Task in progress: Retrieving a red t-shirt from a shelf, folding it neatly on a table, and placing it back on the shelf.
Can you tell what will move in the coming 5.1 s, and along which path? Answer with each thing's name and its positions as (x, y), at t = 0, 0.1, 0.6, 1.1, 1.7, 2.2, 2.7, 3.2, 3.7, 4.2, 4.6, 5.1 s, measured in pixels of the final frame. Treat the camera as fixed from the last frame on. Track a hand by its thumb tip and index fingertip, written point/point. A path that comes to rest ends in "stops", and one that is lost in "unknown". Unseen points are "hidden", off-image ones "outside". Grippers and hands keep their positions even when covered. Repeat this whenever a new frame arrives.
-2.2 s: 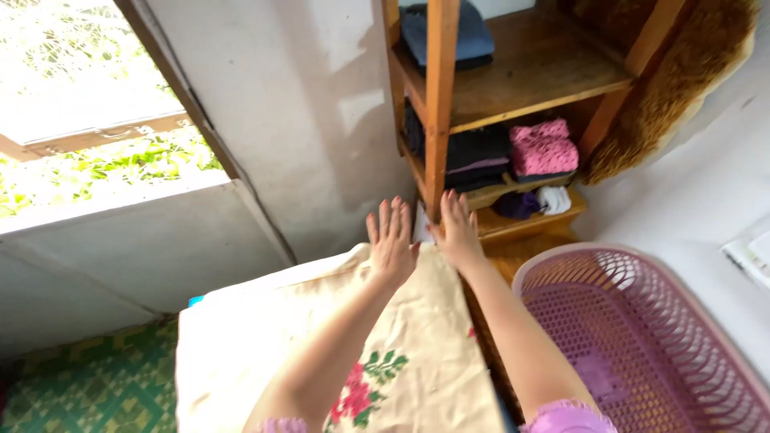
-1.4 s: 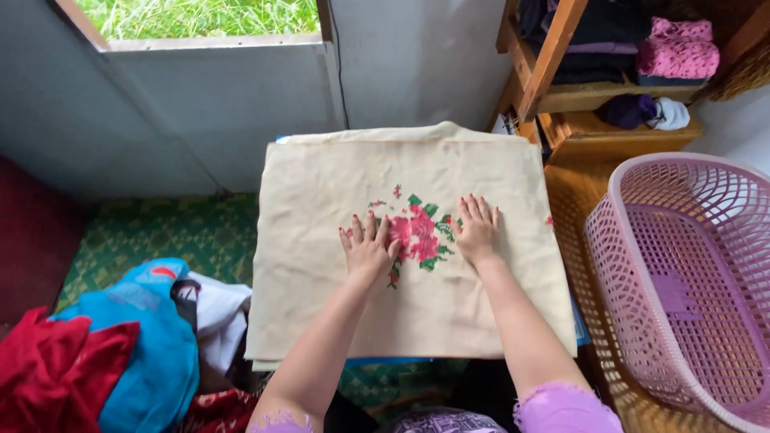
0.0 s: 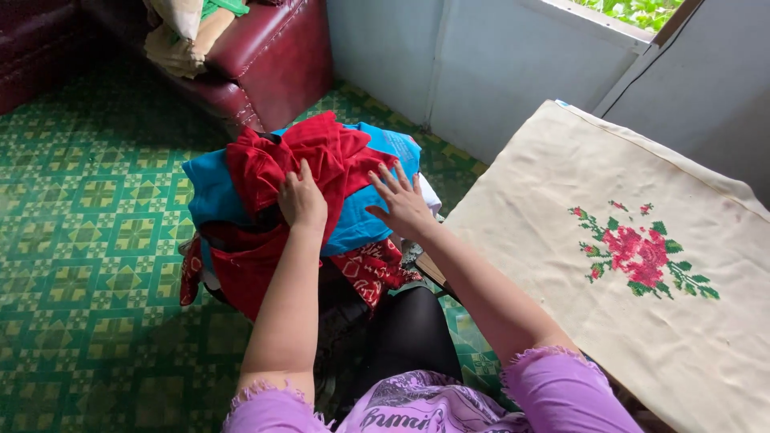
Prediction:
red t-shirt: (283, 198) (284, 198) (312, 210) (482, 171) (649, 236) (623, 245) (627, 244) (662, 265) (651, 279) (676, 268) (688, 265) (637, 266)
left hand: (311, 186)/(304, 161) (312, 188)/(313, 178) (371, 172)/(373, 164) (462, 196)/(460, 142) (623, 201)/(631, 163) (590, 243)/(595, 236) (575, 194)/(578, 186) (671, 264)/(696, 218) (653, 246)/(682, 237) (646, 211)/(633, 207) (626, 221)/(630, 190) (595, 281)/(602, 261)
right hand: (365, 208)/(368, 172) (362, 207)/(362, 170) (366, 176)/(360, 153) (602, 134)/(606, 134) outside (613, 282)/(643, 235) (740, 272)/(742, 274) (630, 288)/(682, 242) (747, 236)/(717, 265) outside outside (662, 283)/(664, 274)

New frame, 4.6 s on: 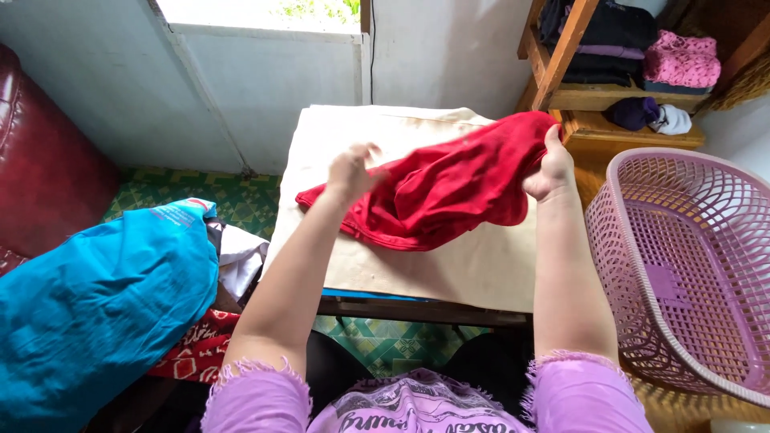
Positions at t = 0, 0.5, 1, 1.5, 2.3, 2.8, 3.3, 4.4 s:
red t-shirt: (439, 186) (420, 204) (419, 196) (434, 199) (467, 203) (456, 188) (464, 195) (432, 191)
left hand: (389, 177)/(377, 152) (404, 232)/(400, 215) (369, 198)/(373, 188) (377, 180)/(378, 170) (407, 176)/(413, 165) (389, 160)/(402, 153) (390, 178)/(399, 172) (380, 163)/(394, 143)
right hand: (557, 124)/(523, 129) (433, 209)/(432, 201) (458, 176)/(452, 182) (457, 176)/(462, 167) (421, 181)/(417, 174) (468, 139)/(466, 144) (506, 122)/(504, 114) (435, 215)/(449, 186)

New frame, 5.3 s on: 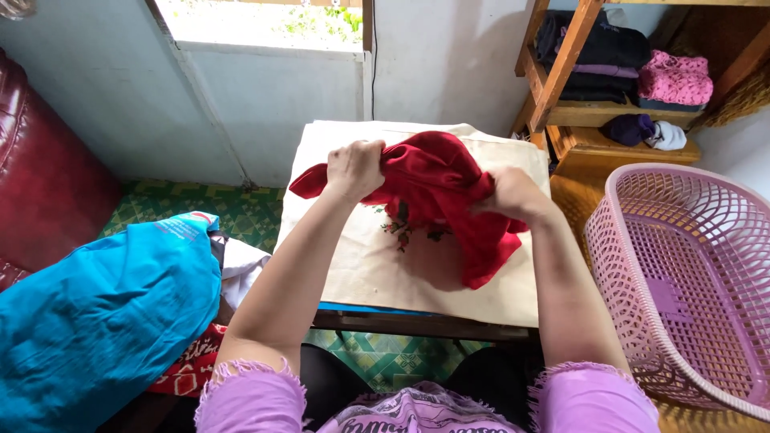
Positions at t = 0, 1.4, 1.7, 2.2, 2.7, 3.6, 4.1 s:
red t-shirt: (439, 192) (424, 195) (423, 201) (422, 212) (412, 218) (415, 210) (415, 210)
left hand: (374, 174)/(378, 160) (364, 263)/(369, 226) (372, 266)/(363, 239) (354, 217)/(350, 210) (346, 152)/(321, 146) (362, 130)/(347, 125) (368, 145)/(364, 124)
right hand: (468, 213)/(476, 200) (498, 231)/(477, 226) (508, 258)/(479, 238) (485, 212)/(480, 206) (496, 163)/(493, 155) (479, 143)/(490, 146) (482, 151)/(487, 133)

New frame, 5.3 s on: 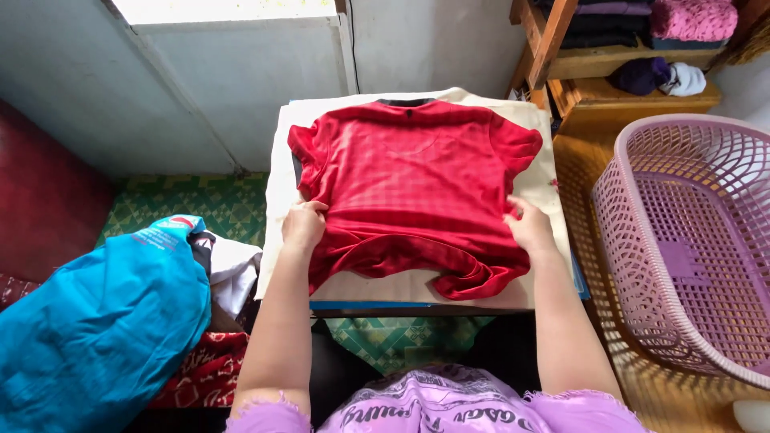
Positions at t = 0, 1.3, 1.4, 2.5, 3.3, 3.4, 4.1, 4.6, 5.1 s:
left hand: (319, 212)/(328, 208) (315, 183)/(305, 174) (322, 185)/(307, 174) (393, 139)/(382, 122) (388, 142)/(386, 123) (401, 151)/(399, 134) (393, 151)/(379, 131) (381, 223)/(374, 206) (362, 260)/(367, 247)
right hand: (502, 220)/(504, 200) (470, 151)/(468, 138) (455, 156)/(456, 141) (453, 138)/(456, 125) (450, 136)/(454, 121) (438, 148)/(437, 134) (447, 148)/(465, 127) (456, 210)/(459, 199) (492, 256)/(464, 238)

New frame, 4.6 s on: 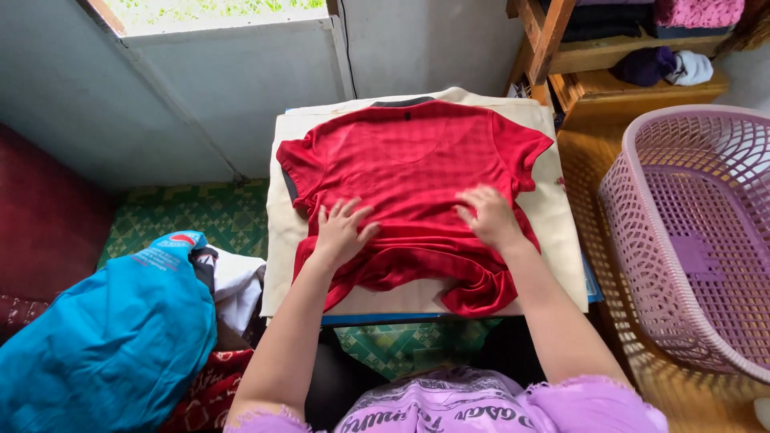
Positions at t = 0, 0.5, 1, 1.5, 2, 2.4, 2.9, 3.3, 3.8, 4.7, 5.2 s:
red t-shirt: (411, 202) (410, 197) (413, 194) (407, 186) (409, 190) (409, 191) (407, 169) (413, 170) (413, 152) (417, 144) (419, 153)
left hand: (380, 226)/(373, 208) (364, 263)/(367, 249) (300, 218)/(308, 206) (302, 187)/(292, 186) (304, 174)/(298, 168) (297, 150)/(294, 147) (298, 107)/(295, 108) (301, 123)/(290, 114) (389, 189)/(388, 169) (301, 184)/(302, 185) (319, 216)/(305, 215)
right hand: (454, 209)/(457, 198) (492, 254)/(464, 237) (535, 216)/(511, 199) (503, 160)/(506, 154) (518, 140)/(522, 138) (515, 127)/(515, 126) (515, 98)/(517, 94) (499, 104)/(507, 94) (439, 177)/(438, 154) (544, 165)/(546, 167) (527, 197)/(544, 193)

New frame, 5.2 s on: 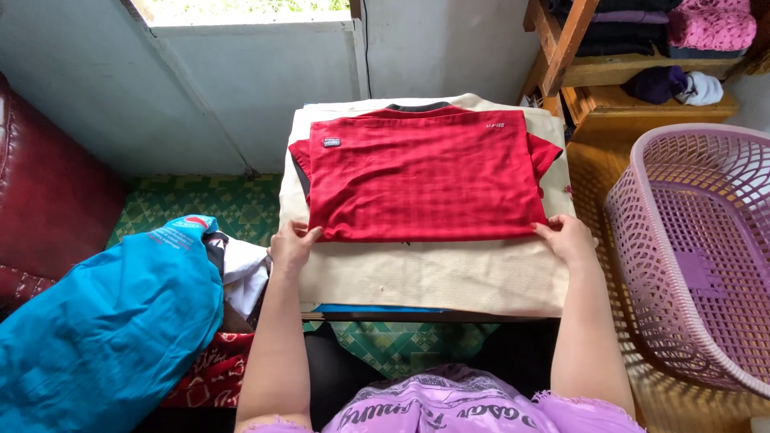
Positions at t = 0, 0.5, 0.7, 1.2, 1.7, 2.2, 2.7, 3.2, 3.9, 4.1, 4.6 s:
left hand: (320, 229)/(307, 227) (305, 247)/(306, 243) (326, 222)/(322, 204) (369, 204)/(351, 190) (383, 188)/(364, 171) (401, 185)/(404, 170) (410, 173)/(395, 152) (415, 169)/(396, 148) (388, 165)/(376, 149) (385, 160)/(371, 144) (394, 163)/(382, 140)
right hand: (530, 224)/(548, 221) (540, 239)/(547, 233) (540, 213)/(540, 198) (479, 200)/(498, 184) (464, 185)/(475, 168) (451, 180)/(452, 167) (445, 164)/(448, 148) (435, 169)/(435, 147) (403, 160)/(399, 147) (402, 160)/(400, 150) (468, 150)/(488, 132)

